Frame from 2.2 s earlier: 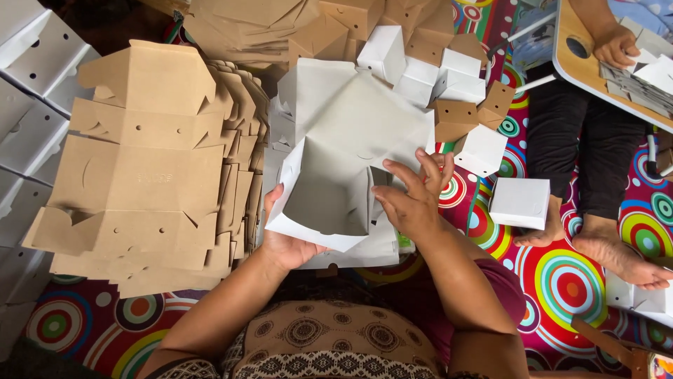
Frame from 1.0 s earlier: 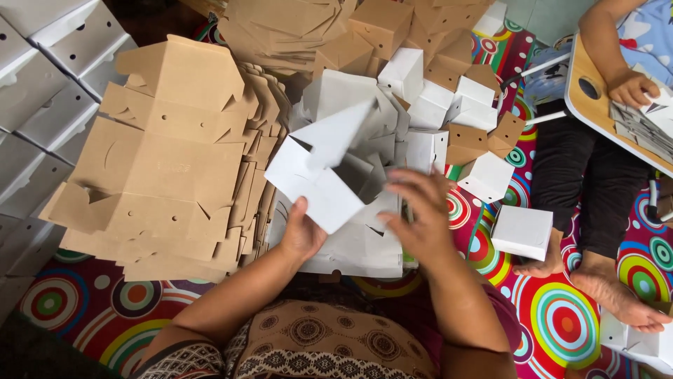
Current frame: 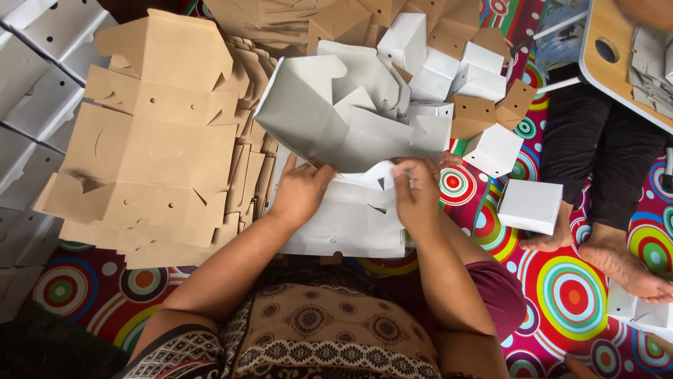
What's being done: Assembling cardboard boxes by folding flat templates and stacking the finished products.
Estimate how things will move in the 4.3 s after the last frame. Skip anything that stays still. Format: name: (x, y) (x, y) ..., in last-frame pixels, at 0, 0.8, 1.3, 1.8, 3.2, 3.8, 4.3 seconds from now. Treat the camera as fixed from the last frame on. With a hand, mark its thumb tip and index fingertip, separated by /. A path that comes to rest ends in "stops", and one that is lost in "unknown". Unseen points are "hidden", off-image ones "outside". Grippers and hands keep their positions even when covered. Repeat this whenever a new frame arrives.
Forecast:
white cardboard box: (347, 126) (399, 137) (355, 143) (346, 216) stops
white cardboard box: (433, 118) (433, 118) (433, 118) (425, 117) (358, 173) (377, 156) (368, 156)
left hand: (331, 169)/(330, 173) (314, 71)/(302, 65) (292, 88)/(287, 77) (355, 226)/(357, 182) (321, 188)/(341, 188) (307, 159)/(359, 185) (303, 164)/(359, 186)
right hand: (394, 167)/(394, 169) (407, 232)/(430, 235) (290, 247)/(280, 247) (422, 129)/(461, 113) (459, 159)/(459, 158) (415, 177)/(403, 175) (403, 202)/(402, 202)

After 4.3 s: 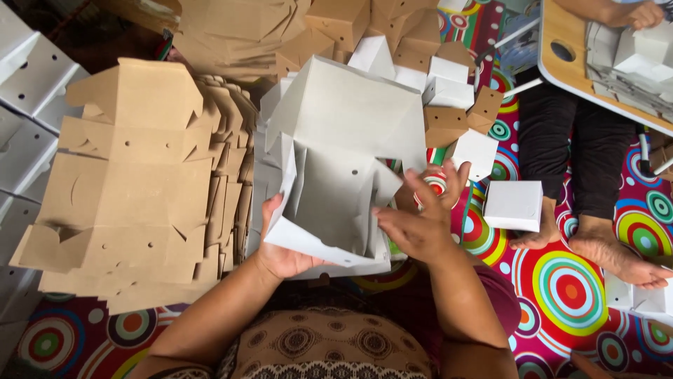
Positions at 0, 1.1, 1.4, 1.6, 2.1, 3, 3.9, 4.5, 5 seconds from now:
white cardboard box: (339, 174) (324, 147) (327, 143) (329, 144) (343, 164) (283, 255) stops
white cardboard box: (513, 205) (513, 205) (513, 205) (513, 205) (513, 205) (513, 205) (429, 171) (333, 200) (336, 168)
left hand: (275, 189)/(334, 204) (315, 188)/(318, 186) (315, 187)/(323, 188) (318, 186)/(329, 187) (295, 153)/(298, 155) (316, 216)/(316, 178) (363, 230)/(336, 148) (329, 233)/(302, 161) (274, 185)/(299, 175)
right hand: (376, 215)/(376, 215) (355, 190)/(355, 191) (362, 185)/(363, 188) (352, 194)/(354, 196) (407, 183)/(407, 188) (422, 165)/(423, 150) (487, 167)/(463, 173) (377, 225)/(368, 214) (351, 212)/(352, 212)

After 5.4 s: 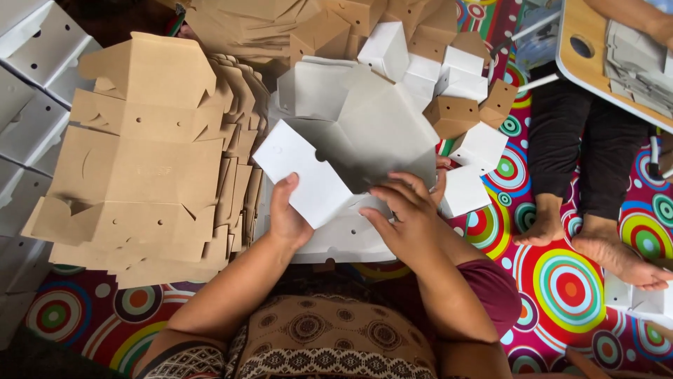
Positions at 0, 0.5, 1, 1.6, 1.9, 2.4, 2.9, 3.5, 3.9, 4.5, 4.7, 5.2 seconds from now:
white cardboard box: (342, 147) (318, 142) (330, 133) (316, 128) (334, 132) (341, 158) (331, 116) stops
white cardboard box: (463, 192) (463, 192) (463, 192) (463, 192) (463, 192) (463, 192) (485, 175) (486, 173) (484, 174) (397, 193) (342, 215) (330, 216)
left hand: (290, 174)/(311, 162) (331, 200)/(252, 157) (313, 181)/(320, 164) (299, 176)/(300, 177) (280, 157)/(281, 157) (264, 109)/(268, 94) (338, 243)/(344, 195) (337, 244)/(345, 196) (335, 250)/(348, 197) (317, 203)/(314, 143) (297, 216)/(316, 176) (315, 200)/(312, 170)
right hand: (354, 209)/(367, 194) (380, 193)/(386, 171) (345, 192)/(339, 187) (386, 172)/(388, 172) (376, 191)/(377, 193) (308, 264)/(295, 246) (475, 195)/(469, 183) (465, 202)/(461, 195) (484, 187)/(485, 179) (396, 221)/(394, 205) (386, 229)/(369, 214) (369, 216)/(365, 216)

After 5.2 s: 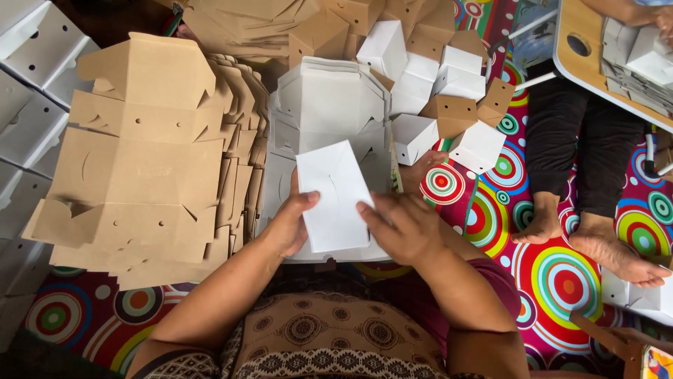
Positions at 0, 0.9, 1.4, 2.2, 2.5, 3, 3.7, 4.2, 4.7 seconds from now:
white cardboard box: (334, 196) (339, 185) (342, 166) (325, 135) (328, 123) (317, 138) (343, 149) (336, 157) (344, 112)
left hand: (316, 193)/(312, 166) (293, 196)/(317, 186) (269, 175)/(313, 173) (331, 178)/(320, 166) (323, 194)/(332, 171) (313, 186)/(316, 188) (284, 133)/(283, 131) (286, 108)/(288, 98) (334, 202)/(332, 169)
right hand: (370, 208)/(366, 208) (437, 154)/(443, 167) (414, 154)/(402, 155) (344, 174)/(348, 166) (334, 181)/(331, 182) (352, 185)/(353, 188) (413, 199)/(409, 194) (292, 254)/(280, 240) (408, 137)/(438, 141)

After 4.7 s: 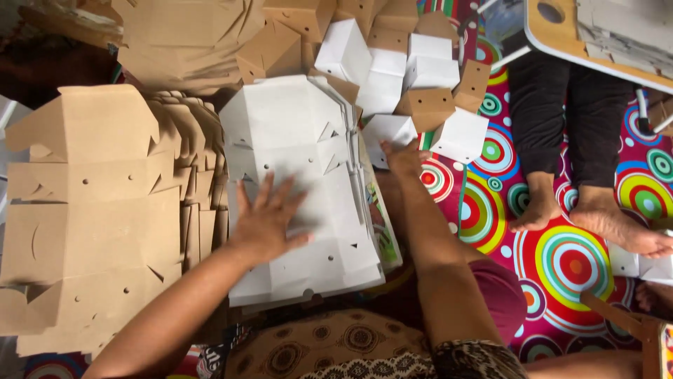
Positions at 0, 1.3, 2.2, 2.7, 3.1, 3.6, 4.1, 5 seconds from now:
white cardboard box: (389, 139) (370, 165) (333, 209) (347, 206) (379, 193) (305, 213) (314, 219) (298, 200)
left hand: (311, 232)/(304, 196) (315, 234)/(295, 164) (280, 192)/(326, 199) (290, 220)/(310, 228) (289, 253)/(303, 174) (287, 196)/(268, 181) (303, 223)/(309, 204) (275, 209)/(283, 197)
right hand: (382, 143)/(414, 140) (426, 169)/(407, 159) (366, 228)/(373, 201) (381, 206)/(414, 175) (447, 202)/(452, 186) (363, 274)/(381, 271) (366, 244)/(356, 216) (345, 267)/(333, 255)

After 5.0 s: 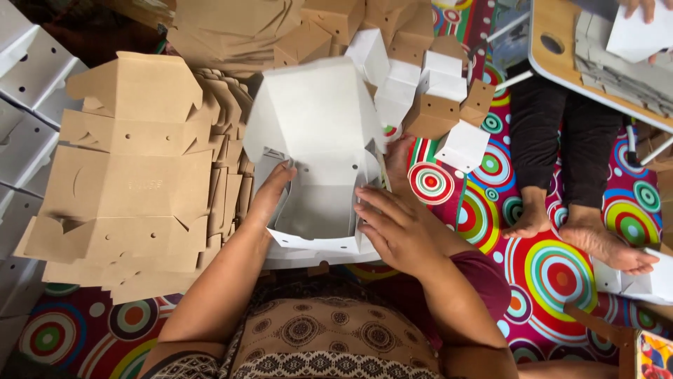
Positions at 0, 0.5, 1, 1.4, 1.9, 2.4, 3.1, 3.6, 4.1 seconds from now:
white cardboard box: (319, 163) (274, 129) (327, 139) (352, 142) (313, 132) (337, 152) (326, 143) (313, 169) (313, 171)
left hand: (294, 172)/(300, 165) (252, 161)/(249, 156) (302, 177)/(292, 186) (327, 182)/(307, 177) (283, 163)/(283, 167) (322, 192)/(315, 194) (288, 162)/(284, 162) (256, 121)/(254, 121) (314, 204)/(301, 165)
right hand: (359, 222)/(351, 207) (394, 177)/(395, 169) (346, 195)/(342, 199) (363, 191)/(363, 196) (382, 206)/(389, 191) (352, 205)/(352, 209) (358, 186)/(360, 190) (287, 283)/(278, 238) (346, 240)/(343, 194)

